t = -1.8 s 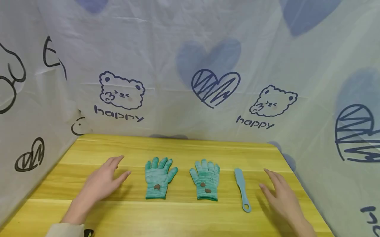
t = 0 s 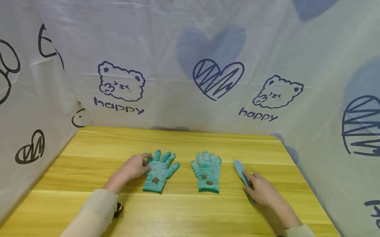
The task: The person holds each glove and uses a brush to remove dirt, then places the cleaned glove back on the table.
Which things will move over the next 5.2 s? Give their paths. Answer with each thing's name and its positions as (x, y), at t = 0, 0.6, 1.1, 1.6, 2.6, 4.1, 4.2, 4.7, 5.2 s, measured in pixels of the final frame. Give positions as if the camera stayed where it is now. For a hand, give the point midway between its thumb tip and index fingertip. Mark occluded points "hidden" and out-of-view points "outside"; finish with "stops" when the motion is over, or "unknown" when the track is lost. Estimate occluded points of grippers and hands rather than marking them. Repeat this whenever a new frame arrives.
green knit glove: (159, 171) (158, 169) (156, 169) (158, 170) (155, 164) (166, 148) stops
light blue brush: (245, 180) (245, 180) (246, 179) (248, 179) (230, 162) (204, 150) (201, 151) (197, 153) (194, 155)
small brown dirt clump: (156, 180) (154, 177) (152, 177) (154, 177) (151, 170) (165, 152) (166, 153) (170, 153) (167, 151)
left hand: (153, 161) (150, 160) (151, 159) (154, 162) (151, 155) (158, 141) (160, 141) (159, 141) (156, 143)
right hand: (238, 176) (239, 177) (240, 176) (243, 173) (226, 159) (201, 148) (199, 149) (195, 151) (192, 153)

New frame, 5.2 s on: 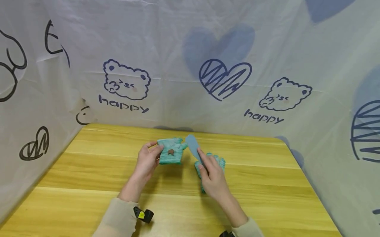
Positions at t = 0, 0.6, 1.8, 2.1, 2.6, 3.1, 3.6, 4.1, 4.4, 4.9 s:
green knit glove: (171, 149) (172, 148) (176, 149) (176, 150) (176, 151) (173, 149) (176, 151) (179, 153) (179, 152) (174, 149)
light blue brush: (199, 156) (195, 158) (191, 161) (192, 160) (196, 157) (188, 163) (191, 161) (195, 160) (199, 157) (188, 166)
small brown dirt clump: (171, 151) (174, 152) (176, 154) (179, 153) (180, 160) stops
left hand: (160, 142) (165, 142) (173, 146) (172, 147) (170, 147) (169, 146) (174, 147) (175, 149) (174, 148) (170, 146)
right hand: (197, 154) (193, 157) (190, 160) (191, 159) (194, 156) (188, 161) (190, 161) (194, 158) (197, 156) (188, 164)

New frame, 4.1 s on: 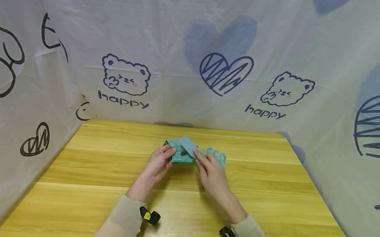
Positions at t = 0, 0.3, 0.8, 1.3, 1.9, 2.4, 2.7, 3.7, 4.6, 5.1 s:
green knit glove: (179, 149) (179, 149) (175, 145) (179, 148) (179, 149) (174, 146) (174, 146) (166, 142) (172, 145) (173, 145)
light blue brush: (195, 156) (199, 153) (189, 162) (195, 158) (205, 153) (198, 154) (197, 155) (198, 149) (191, 154) (195, 152)
small brown dirt clump: (183, 153) (181, 154) (182, 155) (183, 156) (188, 152) hidden hidden (181, 170) stops
left hand: (175, 145) (174, 145) (171, 142) (173, 145) (173, 145) (170, 141) (170, 141) (162, 138) (168, 142) (167, 141)
right hand: (194, 154) (197, 152) (188, 160) (193, 155) (203, 151) (196, 153) (195, 153) (194, 146) (190, 151) (193, 149)

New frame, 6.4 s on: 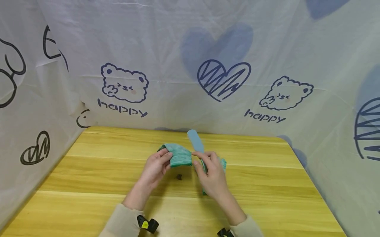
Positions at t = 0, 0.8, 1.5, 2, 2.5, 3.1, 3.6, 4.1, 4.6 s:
green knit glove: (178, 153) (182, 160) (182, 162) (184, 156) (193, 155) (198, 149) (198, 150) (190, 151) (185, 156)
light blue brush: (201, 152) (194, 159) (192, 161) (197, 159) (207, 152) (215, 146) (213, 148) (206, 153) (204, 155)
left hand: (171, 150) (178, 155) (180, 155) (183, 155) (187, 155) (200, 167) (192, 161) (185, 155) (178, 152)
right hand: (192, 155) (181, 169) (184, 167) (190, 160) (201, 153) (209, 149) (207, 150) (200, 154) (199, 155)

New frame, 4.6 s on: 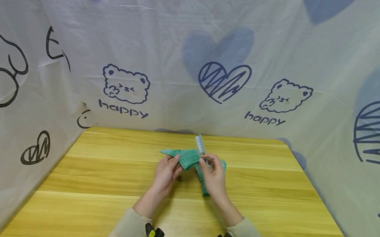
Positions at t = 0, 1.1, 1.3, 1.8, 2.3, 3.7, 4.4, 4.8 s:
green knit glove: (185, 157) (179, 155) (178, 155) (178, 155) (177, 153) (177, 154) (175, 152) (174, 149)
light blue brush: (205, 156) (193, 160) (191, 161) (193, 160) (197, 158) (192, 161) (195, 159) (205, 154)
left hand: (179, 153) (175, 151) (175, 151) (175, 150) (171, 149) (174, 150) (172, 148) (168, 145)
right hand: (200, 156) (191, 158) (189, 160) (191, 159) (195, 157) (190, 160) (193, 158) (201, 153)

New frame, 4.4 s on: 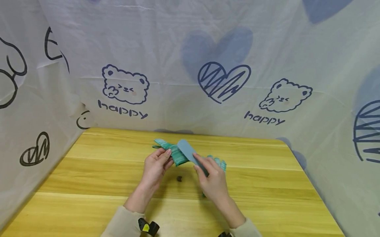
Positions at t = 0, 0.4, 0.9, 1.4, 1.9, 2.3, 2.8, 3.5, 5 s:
light blue brush: (195, 159) (205, 155) (199, 157) (192, 160) (194, 160) (195, 159) (198, 157) (189, 162) (194, 160)
right hand: (193, 158) (201, 153) (196, 156) (190, 160) (191, 159) (193, 158) (197, 156) (188, 161) (192, 158)

